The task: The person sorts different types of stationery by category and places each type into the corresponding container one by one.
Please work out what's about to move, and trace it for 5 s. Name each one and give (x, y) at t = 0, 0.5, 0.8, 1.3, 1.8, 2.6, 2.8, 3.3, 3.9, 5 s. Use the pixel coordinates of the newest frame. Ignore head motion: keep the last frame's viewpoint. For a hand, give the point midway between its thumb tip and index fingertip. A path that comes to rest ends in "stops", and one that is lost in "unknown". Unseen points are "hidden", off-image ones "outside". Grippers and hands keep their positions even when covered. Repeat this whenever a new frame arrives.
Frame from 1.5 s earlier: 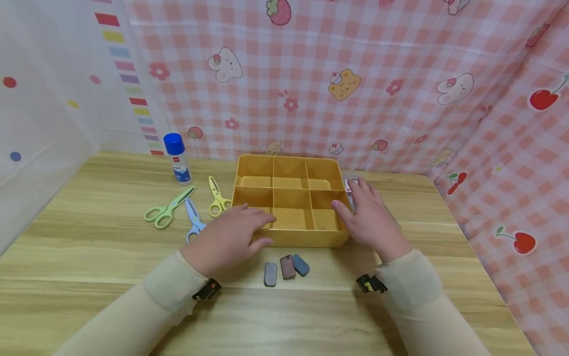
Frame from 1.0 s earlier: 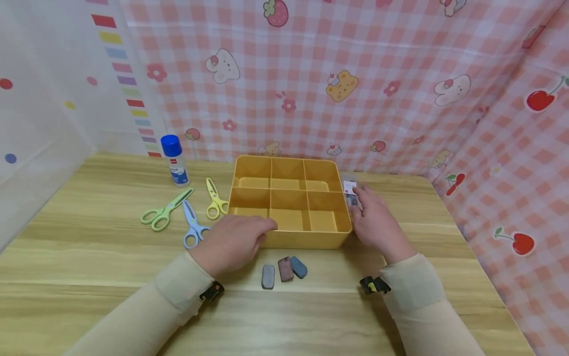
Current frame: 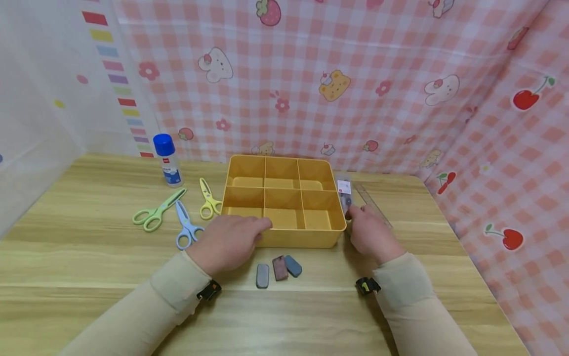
small pale green capped tube: hidden hidden hidden hidden (359, 201) (329, 172) (323, 173) (314, 179) (312, 183) (309, 184)
right hand: (345, 219) (345, 221) (346, 222) (346, 221) (352, 198) (326, 171) (322, 173) (313, 179) (309, 179) (303, 183)

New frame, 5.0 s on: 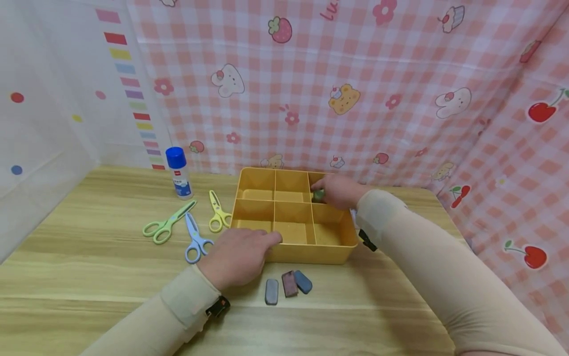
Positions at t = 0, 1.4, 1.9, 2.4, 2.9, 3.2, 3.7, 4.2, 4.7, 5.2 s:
right hand: (312, 194) (311, 189) (343, 165) (357, 185) (355, 191) (357, 196) (363, 202) (355, 205) (348, 206) (346, 210)

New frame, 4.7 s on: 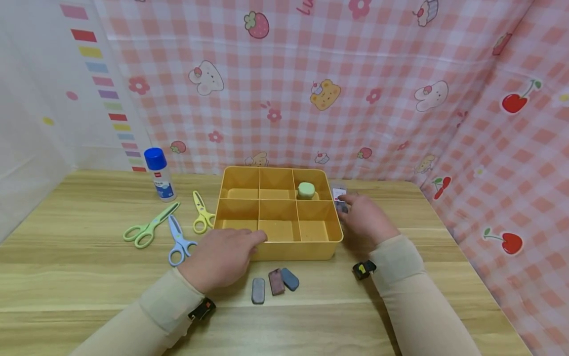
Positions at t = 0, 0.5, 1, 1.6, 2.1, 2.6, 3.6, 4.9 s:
clear plastic case with white label: (340, 202) (340, 201) (340, 200) (341, 201) (343, 201) (343, 198) (353, 183) (298, 185)
right hand: (333, 202) (332, 205) (330, 212) (335, 218) (340, 217) (342, 209) (356, 186) (309, 192)

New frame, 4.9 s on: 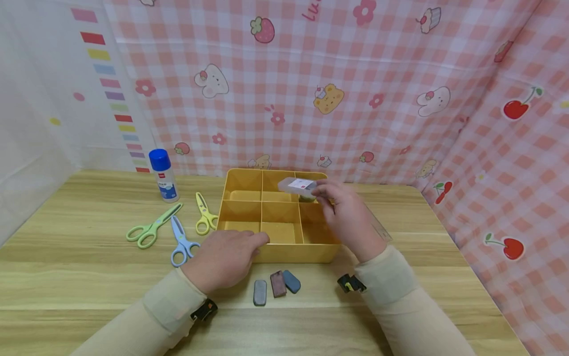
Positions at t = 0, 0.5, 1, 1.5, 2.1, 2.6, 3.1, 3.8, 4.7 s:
clear plastic case with white label: (300, 187) (292, 193) (288, 193) (284, 193) stops
right hand: (312, 195) (303, 203) (299, 206) (294, 204) (292, 201) (292, 201) (317, 193) (376, 240) (381, 250)

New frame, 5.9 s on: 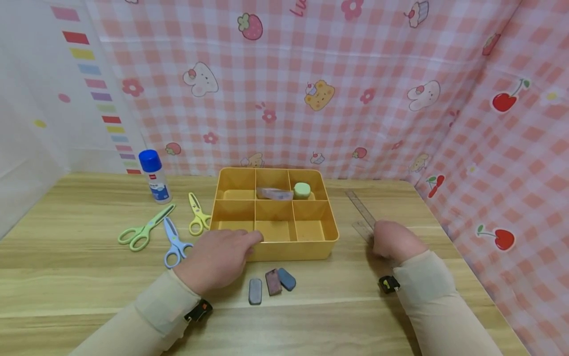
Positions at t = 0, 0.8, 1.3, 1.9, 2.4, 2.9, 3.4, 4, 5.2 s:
transparent ruler: (365, 235) (364, 234) (365, 222) (366, 209) (359, 193) (348, 195) (335, 204) (318, 221) (312, 232)

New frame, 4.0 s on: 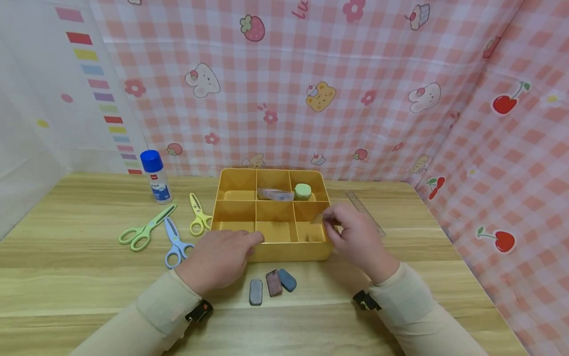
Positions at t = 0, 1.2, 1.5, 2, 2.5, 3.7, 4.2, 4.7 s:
transparent ruler: (319, 222) (313, 233) stops
right hand: (322, 218) (313, 231) (313, 231) (310, 233) (310, 234) (347, 205) (367, 212) (373, 219)

